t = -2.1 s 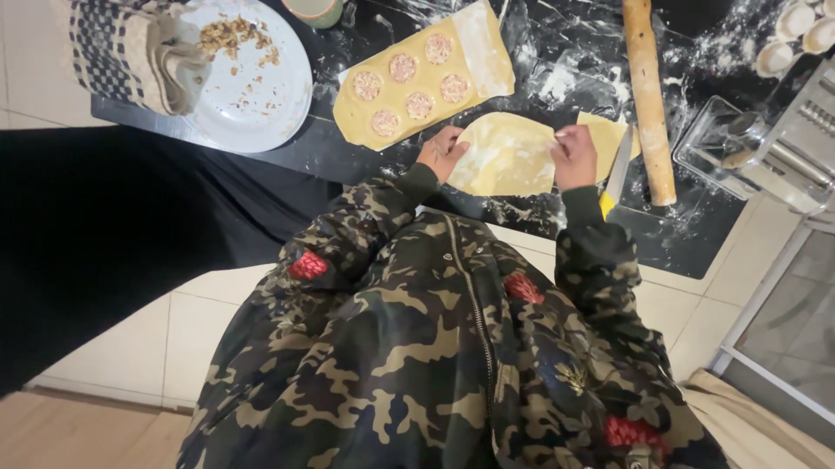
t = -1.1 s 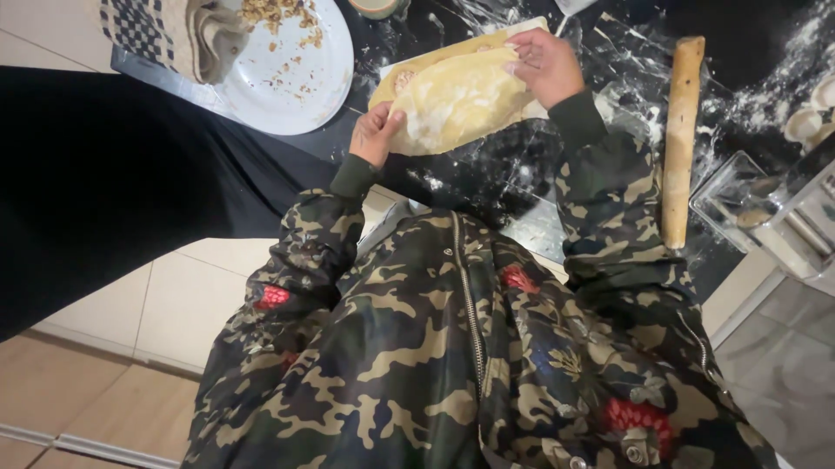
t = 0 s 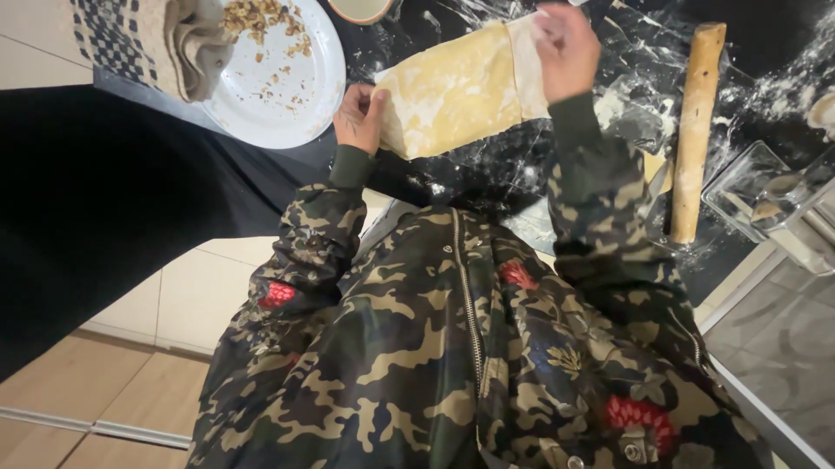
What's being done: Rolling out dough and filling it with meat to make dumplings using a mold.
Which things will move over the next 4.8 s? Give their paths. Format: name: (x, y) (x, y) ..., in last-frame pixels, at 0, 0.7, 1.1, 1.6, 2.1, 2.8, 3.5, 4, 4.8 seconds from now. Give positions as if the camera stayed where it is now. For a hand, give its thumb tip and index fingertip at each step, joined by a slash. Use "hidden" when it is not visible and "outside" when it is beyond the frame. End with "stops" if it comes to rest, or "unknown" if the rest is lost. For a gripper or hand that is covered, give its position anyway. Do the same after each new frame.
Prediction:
floured yellow dough sheet: (446, 94) (463, 102) (463, 96) (475, 77) (482, 72) (499, 122) (493, 132) (501, 130) (496, 146)
dumpling mold lined with dough and filling: (470, 83) (508, 98) (517, 95) (529, 91) (531, 87) (577, 131) (576, 139) (586, 137) (586, 141)
left hand: (383, 92)/(377, 97) (418, 92)/(414, 72) (403, 90)/(402, 75) (419, 58)/(413, 45) (435, 56)/(427, 46) (497, 76)/(499, 69) (523, 68)/(520, 57) (544, 52)/(543, 45) (546, 138)/(579, 88)
right hand: (536, 38)/(545, 14) (518, 125)/(547, 122) (528, 119)/(554, 114) (576, 65)/(613, 54) (581, 53)/(610, 28) (565, 127)/(584, 119) (550, 140)/(580, 142) (549, 141)/(577, 143) (584, 146)/(606, 140)

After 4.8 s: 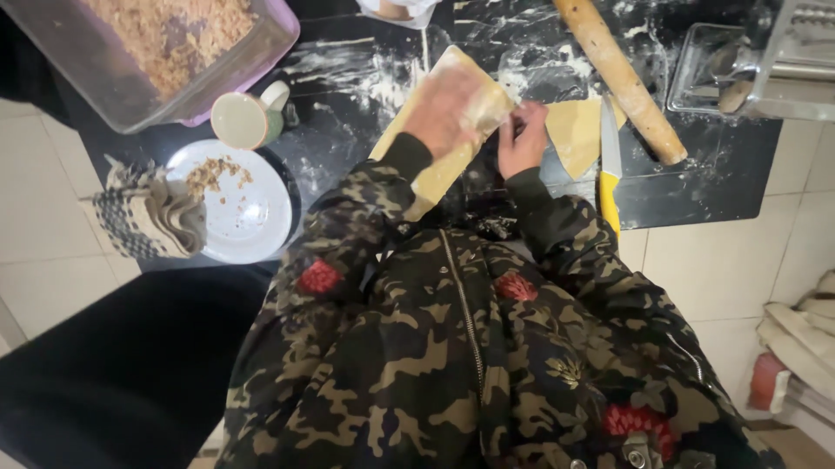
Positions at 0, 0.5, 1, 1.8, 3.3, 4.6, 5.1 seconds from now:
floured yellow dough sheet: (428, 163) (430, 178) (433, 184) (438, 173) (442, 159) (427, 154) (431, 158)
left hand: (470, 132)/(470, 77) (460, 189)/(496, 133) (475, 185)/(506, 124) (470, 135)/(471, 69) (466, 187)/(467, 126) (459, 192)/(440, 138) (447, 193)/(433, 142)
right hand: (507, 121)/(523, 105) (482, 161)/(492, 147) (485, 159)/(498, 142) (484, 157)/(498, 129) (478, 151)/(483, 118) (457, 159)/(459, 123) (460, 164)/(461, 125)

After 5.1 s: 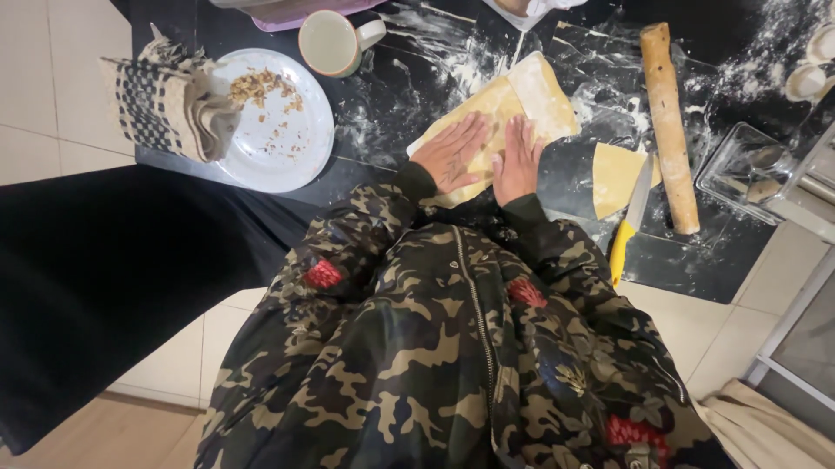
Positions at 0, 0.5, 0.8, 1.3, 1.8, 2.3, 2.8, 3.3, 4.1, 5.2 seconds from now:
floured yellow dough sheet: (475, 141) (476, 142) (479, 134) (475, 118) (474, 113) (473, 107) (472, 115) (471, 118) (471, 122) (470, 126)
left hand: (482, 178)/(486, 125) (474, 175)/(476, 123) (469, 178)/(470, 117) (476, 202)/(495, 139) (468, 202)/(496, 144) (482, 192)/(500, 139) (503, 164)/(491, 98) (506, 165)/(501, 98) (517, 167)/(518, 106) (535, 146)/(532, 92)
right hand: (497, 156)/(513, 119) (501, 159)/(521, 121) (510, 163)/(533, 128) (510, 171)/(535, 139) (500, 172)/(528, 137) (501, 173)/(528, 139) (513, 170)/(543, 139) (516, 171)/(548, 141) (530, 168)/(557, 142) (537, 172)/(566, 147)

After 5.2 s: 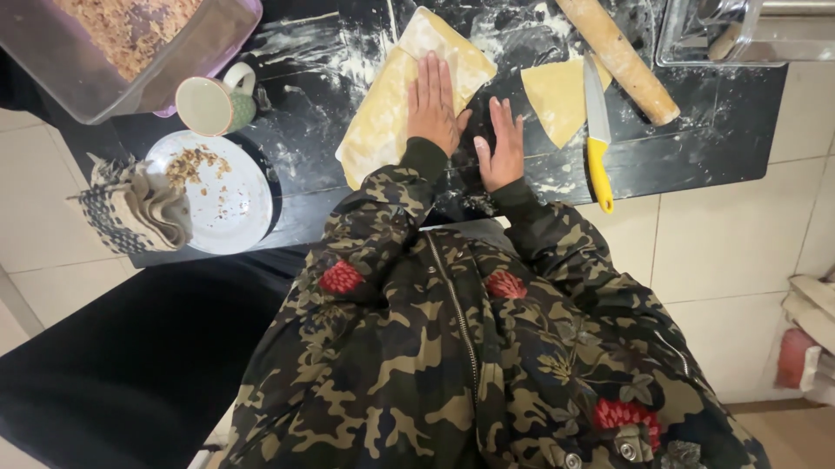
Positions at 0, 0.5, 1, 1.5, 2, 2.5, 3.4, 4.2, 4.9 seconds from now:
floured yellow dough sheet: (397, 120) (395, 120) (391, 126) (386, 133) (399, 133) (406, 127) (411, 101) stops
dumpling mold lined with dough and filling: (414, 99) (414, 99) (414, 99) (414, 99) (414, 99) (419, 106) (418, 76) stops
wooden rolling pin: (608, 44) (608, 44) (608, 44) (608, 44) (583, 25) (581, 15) (362, 147) (378, 170) (375, 173)
left hand: (471, 109)/(439, 60) (477, 112)/(448, 60) (480, 113)/(461, 62) (454, 105)/(472, 114) (333, 146)/(336, 135) (355, 167)/(340, 154) (328, 83)/(319, 66) (349, 126)/(332, 95) (349, 158)/(330, 129)
right hand: (477, 138)/(495, 101) (481, 139)/(499, 102) (482, 139)/(471, 108) (452, 143)/(448, 111) (610, 65)/(639, 39) (613, 90)/(635, 62) (433, 172)/(434, 145) (431, 191)/(449, 163) (440, 193)/(447, 163)

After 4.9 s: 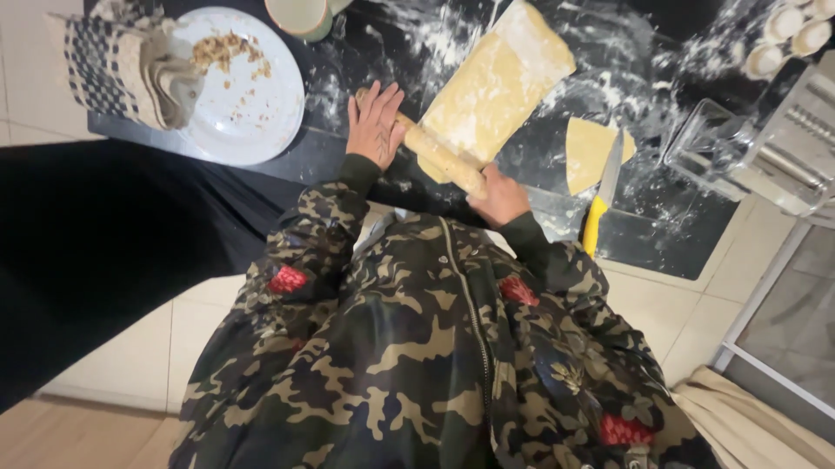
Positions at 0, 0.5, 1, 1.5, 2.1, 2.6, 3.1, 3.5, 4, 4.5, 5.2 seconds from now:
wooden rolling pin: (434, 152) (460, 120) (469, 121) (471, 129) (468, 132) (481, 120) (480, 108) (496, 103) (480, 112) (465, 131) (475, 91)
left hand: (404, 131)/(400, 96) (426, 73)/(431, 49) (431, 60)/(438, 33) (437, 64)/(439, 46) (433, 86)/(437, 66) (440, 51)/(440, 15) (453, 15)/(451, 10) outside/(461, 3) (443, 25)/(438, 22) (420, 68)/(416, 69) (414, 41)/(414, 30)
right hand: (468, 199)/(485, 175) (484, 165)/(500, 139) (496, 165)/(517, 139) (497, 177)/(520, 155) (501, 178)/(521, 159) (517, 160)/(543, 145) (537, 136)/(552, 140) (591, 106)/(591, 118) (541, 136)/(550, 144) (493, 171)/(518, 153) (510, 126)/(532, 106)

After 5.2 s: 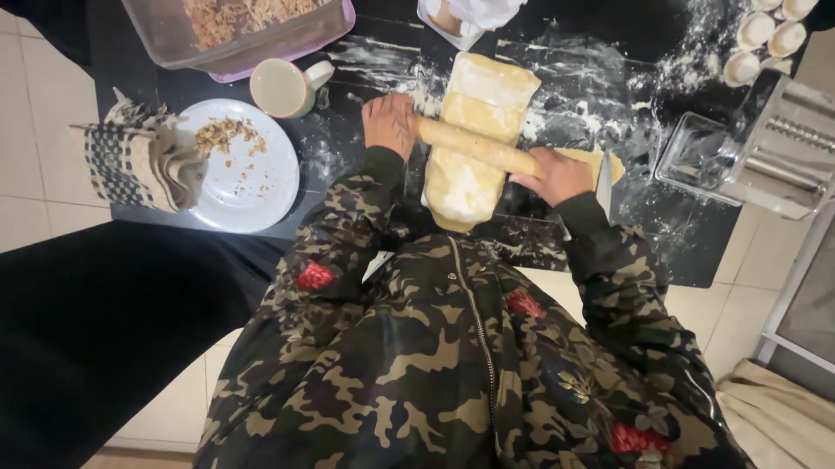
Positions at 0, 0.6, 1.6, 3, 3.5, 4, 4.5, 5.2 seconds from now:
dumpling mold lined with dough and filling: (479, 137) (479, 137) (479, 137) (485, 131) (471, 145) (485, 154) stops
wooden rolling pin: (475, 146) (502, 135) (496, 127) (521, 136) (532, 129) (522, 118) (515, 129) (512, 129)
left hand: (411, 109)/(410, 99) (431, 71)/(422, 67) (414, 71)/(407, 56) (481, 160)/(473, 119) (484, 195)/(500, 154) (484, 92)/(491, 70) (496, 86)/(503, 58) (486, 84)/(489, 52)
right hand: (513, 175)/(533, 154) (605, 106)/(603, 108) (584, 108)/(594, 97) (573, 196)/(592, 180) (578, 196)/(598, 183) (569, 184)/(588, 169) (574, 184)/(584, 178) (552, 182)/(583, 161)

